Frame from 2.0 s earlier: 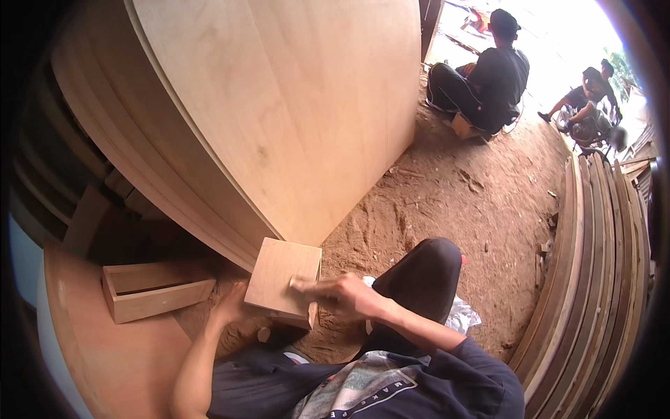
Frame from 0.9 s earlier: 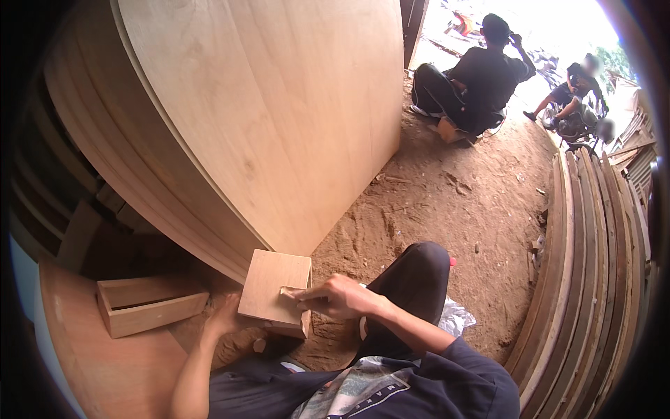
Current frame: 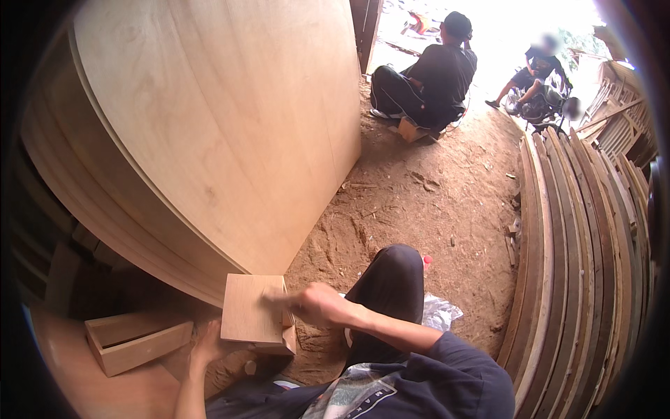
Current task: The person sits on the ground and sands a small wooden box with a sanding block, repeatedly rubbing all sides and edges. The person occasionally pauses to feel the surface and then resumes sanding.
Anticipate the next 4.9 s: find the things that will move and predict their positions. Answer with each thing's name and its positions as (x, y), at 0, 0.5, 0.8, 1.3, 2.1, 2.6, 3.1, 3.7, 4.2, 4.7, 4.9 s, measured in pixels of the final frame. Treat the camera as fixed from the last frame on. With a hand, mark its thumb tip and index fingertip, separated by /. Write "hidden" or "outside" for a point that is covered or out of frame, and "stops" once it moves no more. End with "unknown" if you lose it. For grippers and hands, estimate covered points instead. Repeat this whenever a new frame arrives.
sanding block: (273, 300) (265, 331) (265, 333) (272, 291) (268, 338) (268, 301) (268, 340) (268, 321) (265, 321) (260, 329) (269, 294)
right hand: (292, 309)/(270, 298) (286, 340)/(261, 328) (289, 340)/(265, 336) (288, 315)/(269, 298) (287, 338)/(270, 330) (284, 312)/(266, 301) (309, 342)/(267, 337) (299, 329)/(268, 317) (295, 325)/(264, 319) (302, 334)/(261, 324) (305, 312)/(269, 295)

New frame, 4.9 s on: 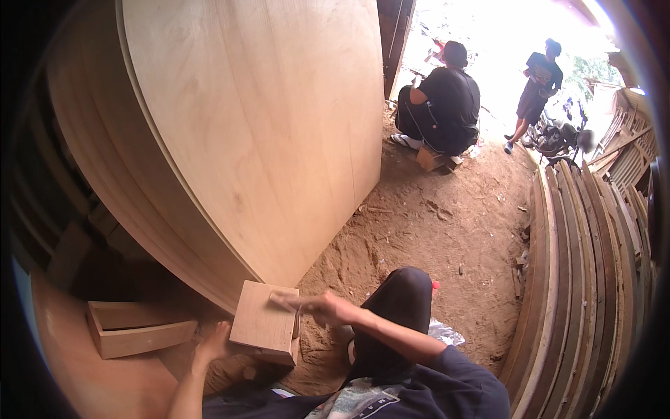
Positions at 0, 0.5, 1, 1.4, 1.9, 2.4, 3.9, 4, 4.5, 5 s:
sanding block: (283, 302) (274, 352) (271, 313) (275, 297) (273, 309) (272, 320) (286, 298) (276, 326) (282, 304) (286, 312)
left hand: (254, 351)/(249, 335) (246, 344)/(245, 331) (251, 347)/(250, 333) (254, 350)/(252, 334) (253, 350)/(249, 334) (252, 349)/(248, 331) (252, 353)/(248, 334) (254, 352)/(248, 333) (256, 352)/(247, 330) (246, 353)/(235, 307)
right hand: (315, 323)/(282, 303) (302, 353)/(274, 347) (306, 318)/(282, 303) (303, 312)/(279, 303) (296, 335)/(276, 320) (299, 344)/(284, 339) (295, 330)/(280, 316) (295, 353)/(277, 342) (292, 330)/(282, 317) (293, 342)/(285, 329)

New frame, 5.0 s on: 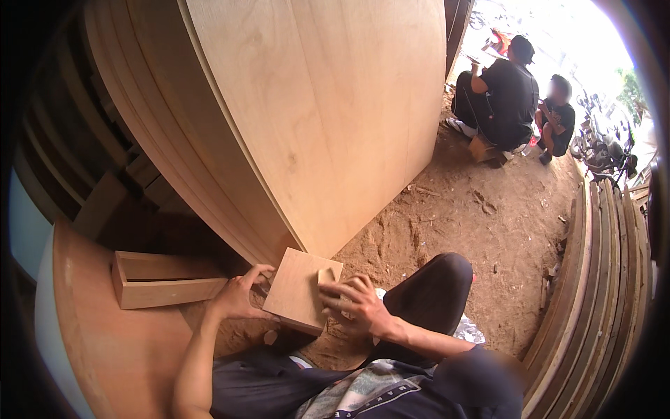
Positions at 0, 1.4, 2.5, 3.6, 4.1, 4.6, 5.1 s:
sanding block: (327, 281) (338, 263) (342, 250) (330, 268) (328, 293) (326, 287) (337, 279)
left hand: (276, 318)/(273, 269) (307, 332)/(315, 303) (312, 323)/(305, 266) (284, 327)/(288, 258) (292, 312)/(279, 263) stops
right hand: (327, 312)/(322, 298) (340, 284)/(332, 272) (341, 272)/(336, 257) (333, 304)/(321, 292) (334, 328)/(328, 311) (330, 326)/(322, 298) (334, 321)/(329, 295)

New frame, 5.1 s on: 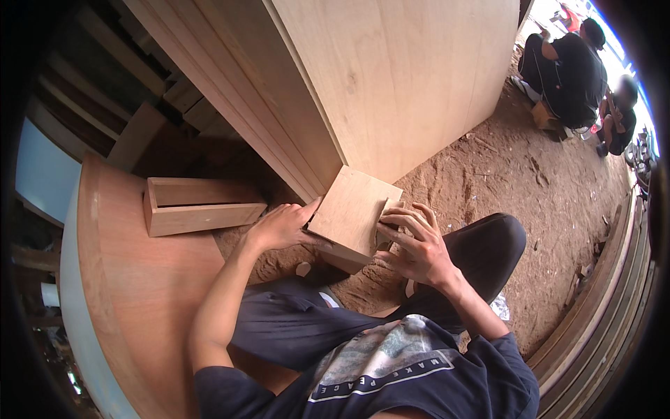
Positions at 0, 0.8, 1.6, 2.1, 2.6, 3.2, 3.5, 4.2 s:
sanding block: (388, 216) (379, 221) (369, 233) (377, 226) (392, 198) (371, 226) (368, 227) (364, 230)
left hand: (330, 247)/(323, 194) (328, 246)/(323, 200) (321, 249)/(306, 231) (321, 251)/(305, 232) (323, 251)/(307, 231) (322, 248)/(307, 229) (321, 249)/(308, 232) (321, 245)/(313, 228)
right hand: (377, 263)/(377, 233) (374, 264)/(366, 229) (377, 268)/(368, 233) (383, 252)/(377, 241) (388, 218)/(387, 208) (368, 256)/(364, 237) (360, 271)/(354, 232) (365, 275)/(354, 235)

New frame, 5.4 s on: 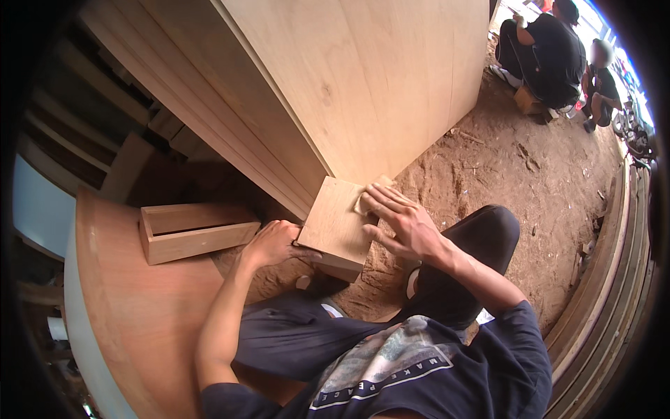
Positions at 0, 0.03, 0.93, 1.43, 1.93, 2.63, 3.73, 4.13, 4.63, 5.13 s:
small wooden box: (338, 225) (338, 226) (341, 222) (342, 227) (349, 223) (344, 224) (357, 209) (358, 210) (352, 218) (354, 208)
sanding block: (372, 197) (372, 197) (335, 236) (342, 204) (338, 224) (350, 194) (334, 216) (330, 218) (354, 173) (323, 207)
left hand: (319, 258)/(306, 242) (319, 258)/(306, 242) (319, 257)/(306, 240) (319, 250)/(299, 240) (326, 255)/(302, 240) (319, 252)/(309, 238) (324, 239)/(328, 217) (324, 243)/(326, 216) (325, 241)/(326, 221) (327, 239)/(323, 220)
right hand: (361, 254)/(359, 213) (362, 249)/(364, 208) (345, 276)/(336, 226) (343, 256)/(341, 207) (346, 262)/(339, 218) (350, 241)/(346, 204) (333, 257)/(336, 206) (339, 249)/(338, 200) (342, 210)/(348, 170) (329, 243)/(329, 198)

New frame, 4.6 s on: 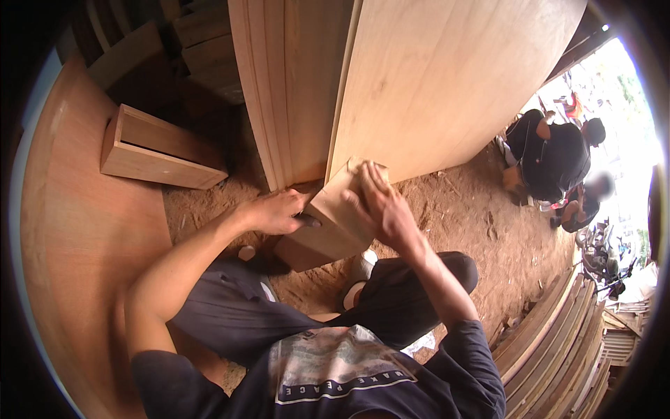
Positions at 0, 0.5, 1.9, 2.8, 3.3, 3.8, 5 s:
small wooden box: (335, 215) (341, 206) (339, 208) (336, 210) (337, 208) (338, 206) (341, 202)
sanding block: (366, 176) (328, 196) (318, 201) (361, 191) (363, 180) (348, 177) (324, 211)
left hand: (300, 226)/(307, 206) (302, 225)/(304, 205) (322, 224)/(325, 206) (312, 225)/(315, 202) (314, 219)/(324, 193) (309, 217)/(316, 192) (308, 214)/(328, 186)
right hand: (340, 206)/(360, 170) (320, 233)/(334, 188) (330, 217)/(319, 198) (346, 217)/(336, 199) (360, 183)/(356, 171) (332, 216)/(334, 178) (339, 244)/(319, 214)

